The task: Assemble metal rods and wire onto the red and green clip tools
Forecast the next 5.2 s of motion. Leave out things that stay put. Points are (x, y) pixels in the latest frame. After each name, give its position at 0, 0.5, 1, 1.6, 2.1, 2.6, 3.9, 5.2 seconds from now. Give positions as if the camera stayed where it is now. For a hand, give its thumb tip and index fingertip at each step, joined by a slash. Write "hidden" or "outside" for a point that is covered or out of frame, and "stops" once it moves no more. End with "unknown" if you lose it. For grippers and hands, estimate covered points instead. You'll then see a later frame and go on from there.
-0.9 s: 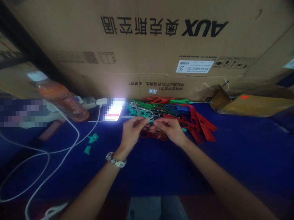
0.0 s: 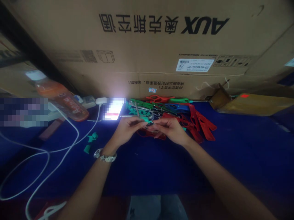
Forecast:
small green plastic trigger: (148, 121) (147, 122) (142, 121) (147, 123) (148, 122) (147, 123) (145, 121) (147, 131)
left hand: (147, 123)/(146, 125) (147, 124)/(146, 126) (144, 119)/(142, 125) (149, 121)/(146, 128) (150, 123)/(146, 131) (150, 125)/(146, 132) (149, 123)/(145, 131) (146, 135)/(148, 136)
right hand: (153, 127)/(150, 124) (153, 127)/(151, 125) (152, 126)/(150, 122) (152, 126)/(150, 121) (153, 127)/(152, 123) (153, 128)/(151, 126) (154, 128)/(152, 129) (152, 141)/(148, 140)

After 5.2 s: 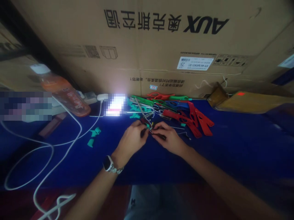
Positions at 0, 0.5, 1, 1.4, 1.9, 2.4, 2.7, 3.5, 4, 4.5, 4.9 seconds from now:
left hand: (147, 130)/(149, 131) (151, 137)/(151, 132) (147, 127)/(148, 130) (147, 128)/(148, 130) (146, 127)/(147, 130) (147, 129)/(147, 131) (147, 129)/(148, 131) (148, 132)/(149, 133) (149, 127)/(148, 133) (151, 136)/(151, 136) (150, 128)/(151, 131)
right hand: (153, 135)/(150, 135) (154, 135)/(155, 132) (154, 134)/(152, 134) (154, 134)/(151, 136) (154, 133)/(152, 135) (153, 144)/(150, 131) (156, 140)/(149, 135) (159, 139)/(152, 134) (159, 139)/(152, 130) (160, 138)/(153, 129) (161, 137)/(157, 124)

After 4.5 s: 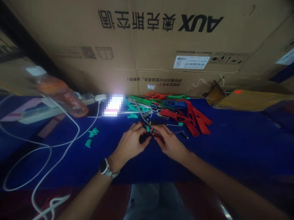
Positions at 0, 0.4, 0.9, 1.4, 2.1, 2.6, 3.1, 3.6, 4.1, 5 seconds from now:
red plastic tool handle shell: (153, 133) (154, 131) (152, 121) (149, 115) (147, 118) (146, 117) (146, 117) (145, 117) (146, 117) (146, 120)
metal rod with wires: (139, 111) (139, 111) (141, 108) (139, 105) (139, 107) (138, 106) (138, 105) (137, 105) (137, 106) (141, 105)
small green plastic trigger: (148, 129) (150, 128) (148, 118) (147, 113) (144, 114) (143, 113) stops
left hand: (148, 135)/(149, 135) (148, 128)/(148, 131) (149, 119)/(144, 117) (148, 114)/(142, 111) (145, 115)/(142, 114) (145, 114)/(142, 113) (144, 114)/(142, 112) (144, 114)/(141, 112) (143, 113)/(142, 112) (146, 112)/(147, 113)
right hand: (157, 137)/(150, 128) (158, 136)/(154, 123) (155, 127)/(157, 112) (152, 122)/(156, 108) (155, 124)/(154, 121) (155, 121)/(151, 118) (154, 122)/(149, 118) (152, 122)/(147, 116) (153, 122)/(148, 113) (148, 125)/(144, 126)

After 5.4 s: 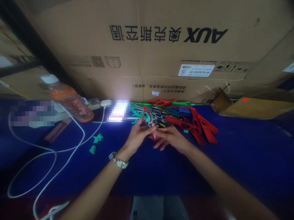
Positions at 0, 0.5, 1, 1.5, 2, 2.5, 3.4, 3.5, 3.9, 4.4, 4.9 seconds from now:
red plastic tool handle shell: (152, 126) (151, 129) (149, 129) (150, 131) (150, 131) (150, 131) (151, 132) (151, 132) (151, 132) (149, 133) (148, 132)
metal rod with wires: (147, 112) (147, 113) (147, 112) (149, 105) (147, 93) (145, 93) (150, 96) stops
left hand: (157, 128)/(153, 119) (156, 128)/(151, 120) (155, 128)/(151, 119) (156, 131)/(152, 121) (156, 132)/(152, 121) (156, 132)/(152, 121) (157, 132)/(152, 122) (157, 132)/(152, 122) (157, 133)/(153, 120) (154, 125)/(152, 122) (154, 122)/(151, 123)
right hand: (153, 132)/(149, 134) (156, 122)/(159, 129) (146, 111)/(147, 112) (148, 108)/(150, 109) (147, 107)/(150, 108) (146, 107)/(148, 108) (147, 110)/(149, 107) (147, 110)/(150, 107) (150, 110)/(151, 106) (149, 110)/(152, 106) (147, 110)/(150, 103)

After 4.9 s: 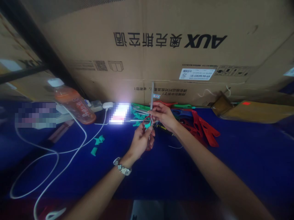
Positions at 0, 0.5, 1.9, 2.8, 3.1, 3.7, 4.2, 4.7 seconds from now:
metal rod with wires: (152, 98) (154, 98) (156, 98) (159, 99) (162, 99) (161, 99) (159, 97) (158, 97)
right hand: (148, 113)/(152, 106) (151, 105)/(152, 107) (150, 104)/(155, 105) (151, 108)/(157, 110) (152, 106)/(158, 108) (150, 107)/(154, 110) (151, 102)/(153, 111) (149, 105)/(147, 107)

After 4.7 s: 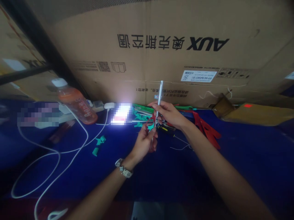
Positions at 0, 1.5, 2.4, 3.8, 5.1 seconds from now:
red plastic tool handle shell: (153, 134) (152, 136) (150, 135) (152, 127) (157, 122)
metal rod with wires: (160, 98) (156, 103) (155, 103) (161, 106) (165, 107)
left hand: (158, 127)/(154, 128) (158, 128)/(154, 129) (158, 128)/(151, 125) (153, 130)/(157, 128) (155, 131)/(151, 130)
right hand: (151, 106)/(149, 108) (150, 111)/(146, 106) (148, 112)/(146, 107) (152, 115)/(154, 110) (156, 113)/(157, 110)

